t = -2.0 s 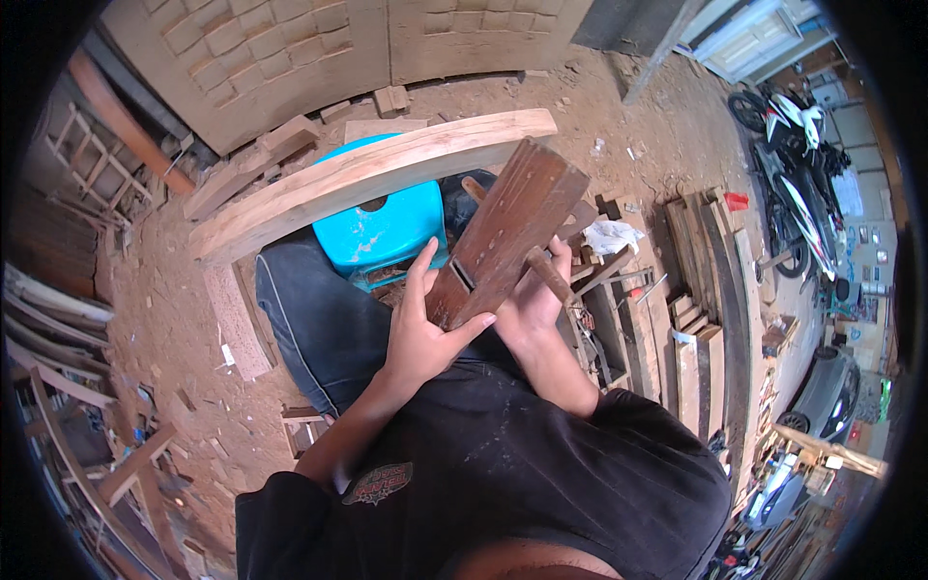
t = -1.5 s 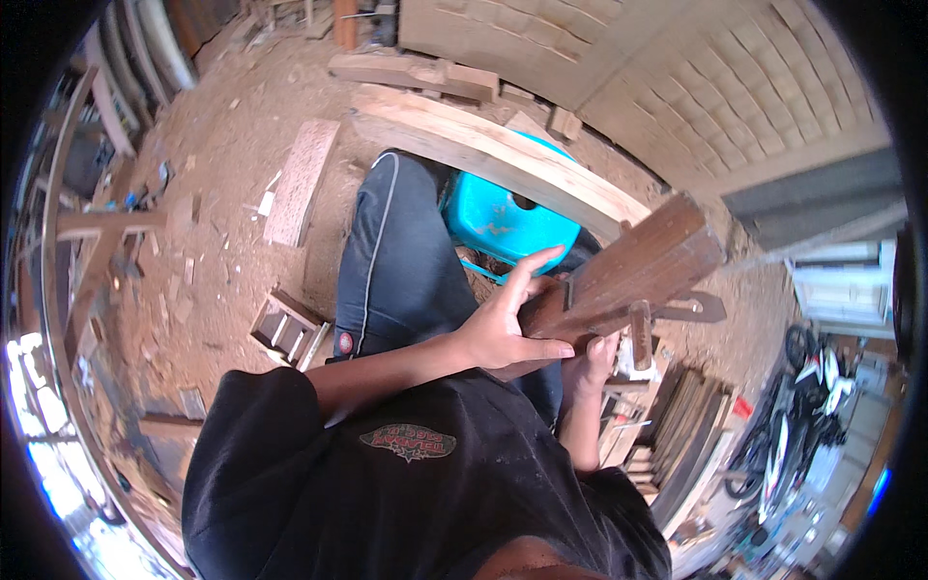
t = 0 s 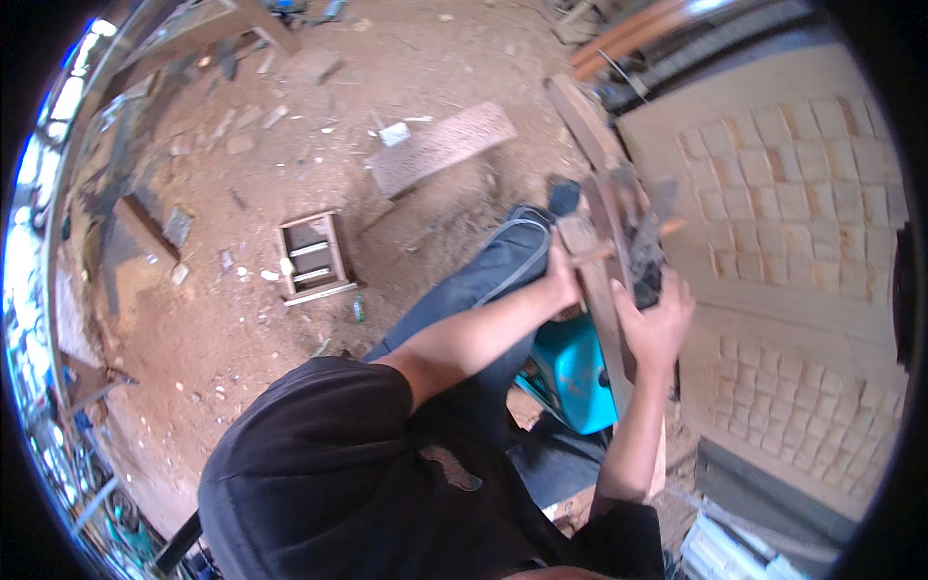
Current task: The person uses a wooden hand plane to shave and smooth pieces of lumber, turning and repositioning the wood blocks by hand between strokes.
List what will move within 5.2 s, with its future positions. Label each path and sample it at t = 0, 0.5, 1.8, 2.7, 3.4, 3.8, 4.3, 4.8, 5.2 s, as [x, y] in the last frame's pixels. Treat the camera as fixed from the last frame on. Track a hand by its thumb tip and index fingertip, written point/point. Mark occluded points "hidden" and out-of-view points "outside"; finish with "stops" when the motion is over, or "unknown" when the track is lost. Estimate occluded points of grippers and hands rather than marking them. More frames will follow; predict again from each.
wooden hand plane: [632, 254] [626, 234] [618, 245] [649, 365] [654, 370] [655, 417] [622, 497] [607, 482] [591, 490]
long pale wooden beam: [609, 331] [612, 317] [614, 344] [607, 340] [630, 356] stops
left hand: [561, 223]/[603, 224] [565, 219]/[605, 219] [563, 219]/[601, 207] [562, 208]/[596, 210] [523, 302]/[535, 271] [502, 259]/[492, 220] [546, 270]/[553, 247] [610, 449]/[622, 436] [577, 523]/[626, 514]
right hand: [619, 288]/[659, 264] [624, 225]/[655, 211] [608, 247]/[641, 218] [634, 396]/[688, 370] [636, 414]/[680, 399] [633, 456]/[671, 444] [589, 510]/[608, 519] [603, 503]/[602, 464] [596, 504]/[597, 477]

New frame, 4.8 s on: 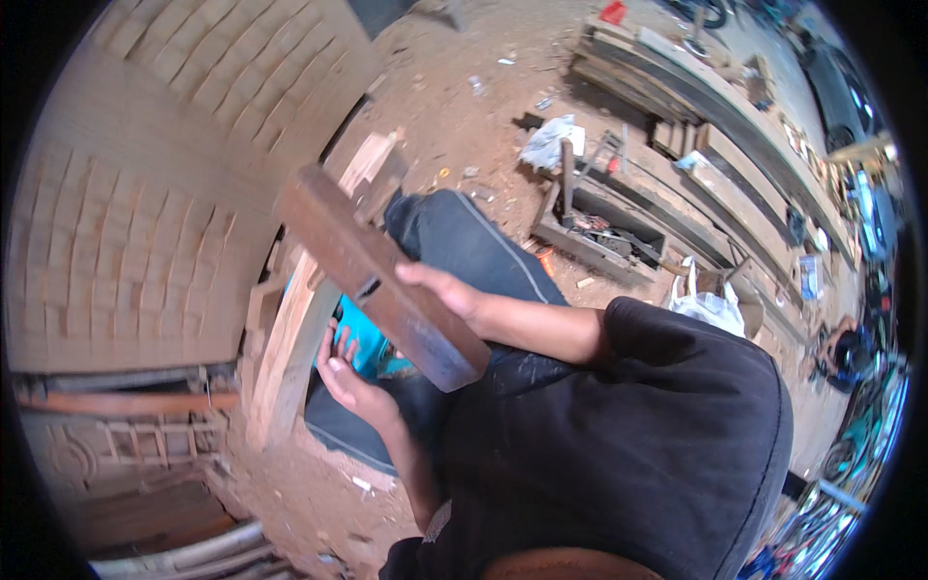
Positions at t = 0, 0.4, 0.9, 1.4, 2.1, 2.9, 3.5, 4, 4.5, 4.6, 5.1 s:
wooden hand plane: [381, 278] [402, 286] [400, 311] [392, 315] [388, 328] [463, 259] [470, 245] [471, 242] [470, 250] [467, 250] [463, 260]
long pale wooden beam: [307, 297] [307, 297] [307, 297] [307, 297] [307, 297] [307, 297] [307, 297] [307, 297] [307, 297] [307, 297] [324, 280]
left hand: [334, 357]/[329, 329] [396, 361]/[337, 331] [426, 343]/[355, 301] [417, 346]/[341, 304] [398, 348]/[313, 331] [321, 349]/[269, 344] [327, 340]/[289, 330] [291, 434]/[264, 440] [284, 400]/[240, 405] [293, 366]/[242, 357] [322, 318]/[301, 286]
right hand: [401, 264]/[376, 294] [419, 252]/[382, 301] [408, 281]/[379, 314] [391, 292]/[366, 318] [391, 313]/[371, 334] [479, 249]/[462, 279] [491, 230]/[466, 259] [491, 229]/[468, 255] [487, 234]/[465, 265] [485, 236]/[464, 267] [479, 248]/[462, 278]

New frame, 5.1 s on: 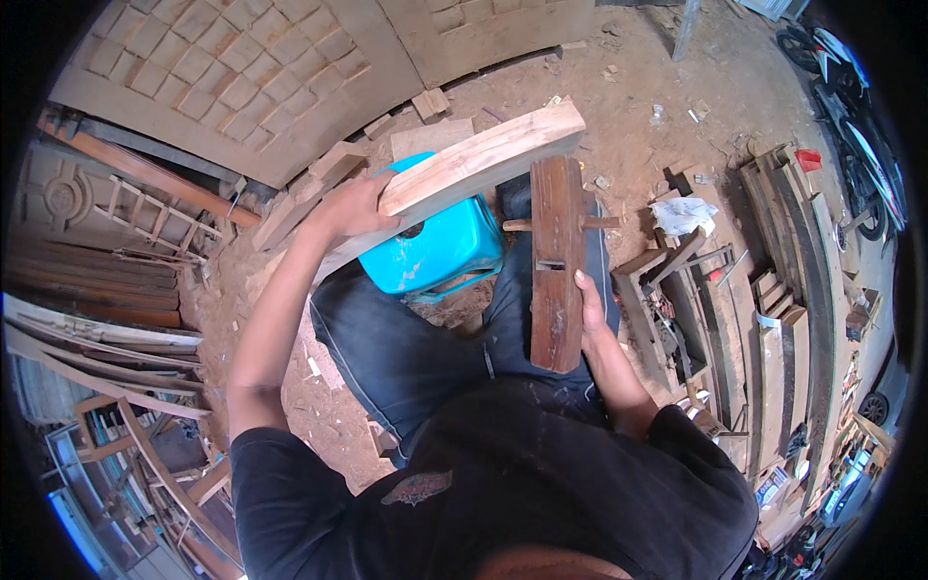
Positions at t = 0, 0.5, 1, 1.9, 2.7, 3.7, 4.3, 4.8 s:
wooden hand plane: [557, 264] [558, 264] [562, 262] [562, 258] [564, 261] [544, 273] [481, 222] [421, 231]
long pale wooden beam: [420, 188] [412, 189] [400, 174] [432, 200] [438, 223] [428, 209] [441, 239] [468, 325]
left hand: [397, 225]/[395, 179] [399, 215]/[392, 177] [417, 174]/[398, 147] [438, 137]/[410, 138] [480, 307]/[421, 265] [469, 297]/[420, 256] [427, 308]/[440, 296] [451, 382]/[459, 371]
right hand: [579, 267]/[542, 277] [583, 265]/[544, 275] [586, 262]/[545, 272] [585, 260]/[545, 269] [585, 263]/[551, 268] [563, 279]/[525, 279] [500, 266]/[474, 224] [446, 267]/[420, 218]

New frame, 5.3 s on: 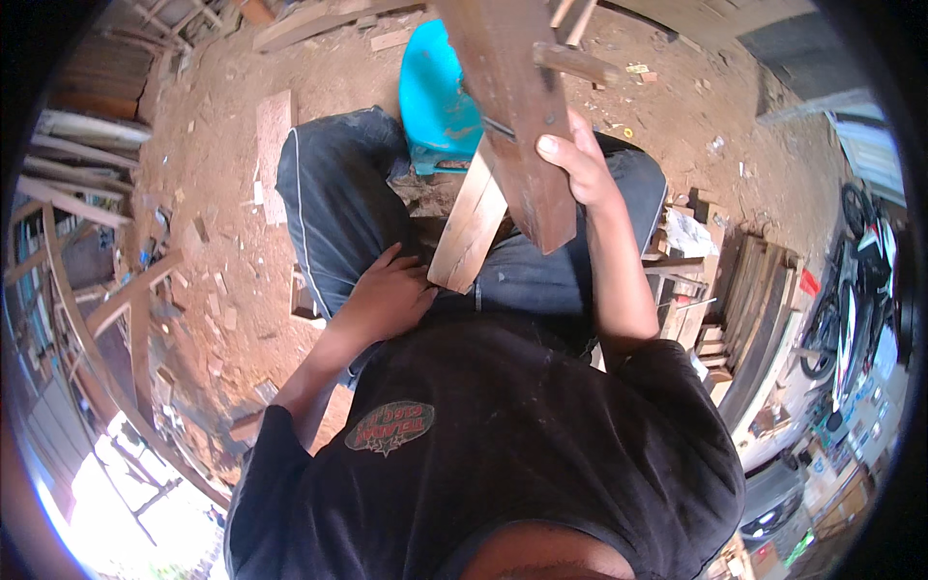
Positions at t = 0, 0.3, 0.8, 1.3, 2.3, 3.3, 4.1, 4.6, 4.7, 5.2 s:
wooden hand plane: [515, 109] [501, 99] [518, 104] [570, 101] [554, 71] [539, 89] [531, 36] [531, 40] [533, 42] [529, 55]
long pale wooden beam: [476, 210] [489, 172] [485, 179] [517, 105] [522, 101] [498, 184] stops
left hand: [433, 298]/[423, 278] [471, 280]/[454, 219] [477, 278]/[466, 225] [496, 278]/[478, 232] [499, 192]/[483, 147] [519, 9]/[486, 33] outside outside outside outside
right hand: [536, 142]/[511, 91] [529, 131]/[506, 89] [546, 114]/[513, 88] [566, 97]/[549, 90] [528, 82]/[595, 87] [523, 37]/[567, 14] outside outside outside [516, 8]/outside

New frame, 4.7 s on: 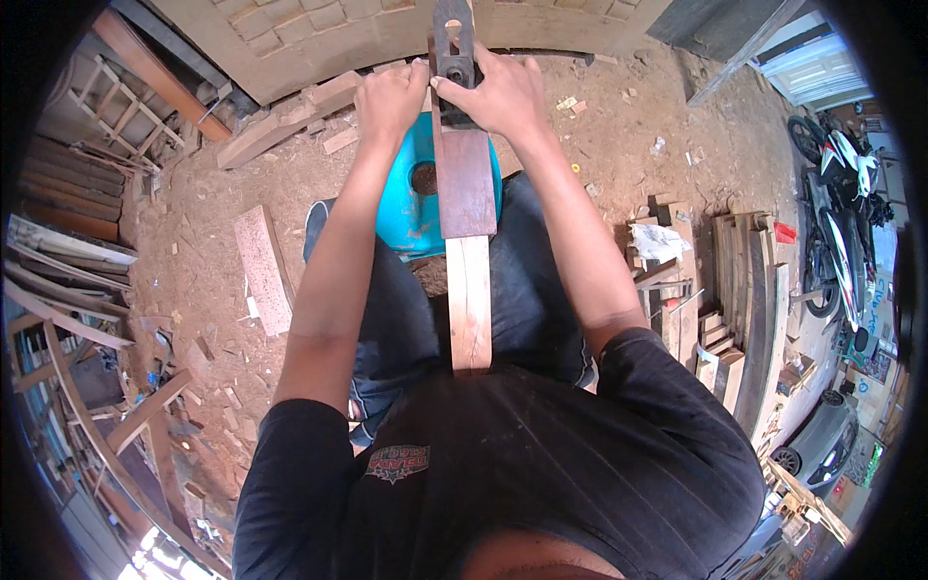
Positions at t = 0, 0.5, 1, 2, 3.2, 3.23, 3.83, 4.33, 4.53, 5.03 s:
wooden hand plane: [463, 125] [462, 139] [459, 242] [472, 264] [431, 266] [431, 266] [455, 247] [457, 67] [461, 73] [454, 108]
long pale wooden beam: [468, 258] [468, 258] [468, 258] [468, 258] [472, 166] [472, 166] [467, 203] stops
left hand: [420, 61]/[413, 81] [422, 72]/[412, 94] [415, 166]/[413, 188] [434, 185]/[424, 212] [383, 257]/[410, 244] [383, 257]/[407, 242] [399, 177]/[387, 157] outside/[421, 3] outside/[428, 32] [434, 41]/[419, 62]
right hand: [439, 85]/[458, 55] [439, 100]/[457, 59] [439, 209]/[459, 147] [449, 237]/[476, 172] [415, 232]/[432, 167] [416, 232]/[432, 167] [429, 207]/[448, 146] [426, 9]/outside [432, 16]/outside [424, 61]/[458, 31]

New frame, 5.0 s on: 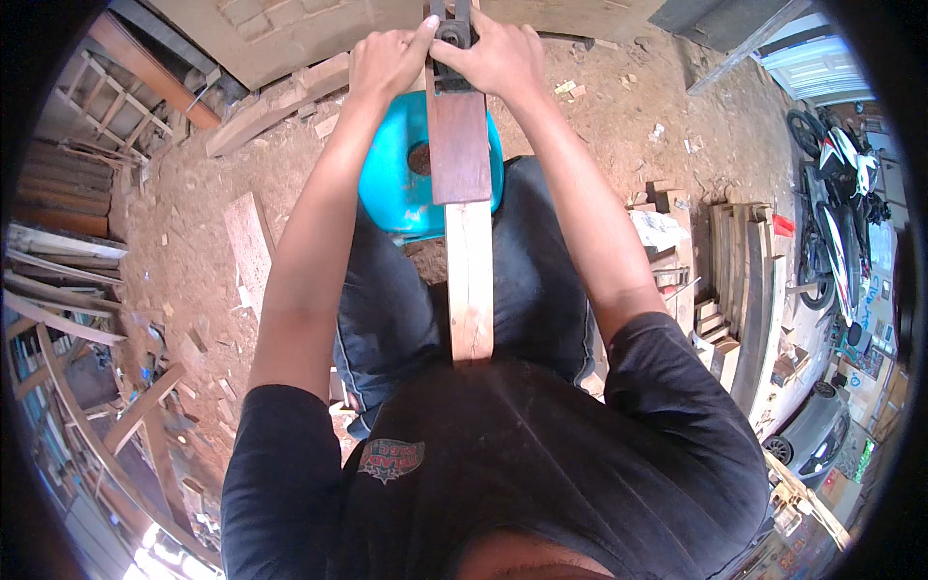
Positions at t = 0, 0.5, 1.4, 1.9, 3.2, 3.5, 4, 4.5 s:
wooden hand plane: [457, 90] [463, 101] [468, 144] [465, 133] [465, 203] [471, 163] [467, 95] [470, 216]
left hand: [438, 20]/[420, 43] [447, 32]/[428, 52] [450, 70]/[430, 89] [451, 68]/[432, 87] [449, 137]/[419, 160] [453, 96]/[424, 122] [441, 26]/[422, 51] [450, 151]/[420, 173]
right hand: [428, 41]/[463, 11] [437, 62]/[465, 30] [445, 102]/[475, 73] [445, 93]/[465, 43] [443, 166]/[467, 106] [447, 124]/[468, 66] [435, 40]/[460, 21] [449, 182]/[470, 112]

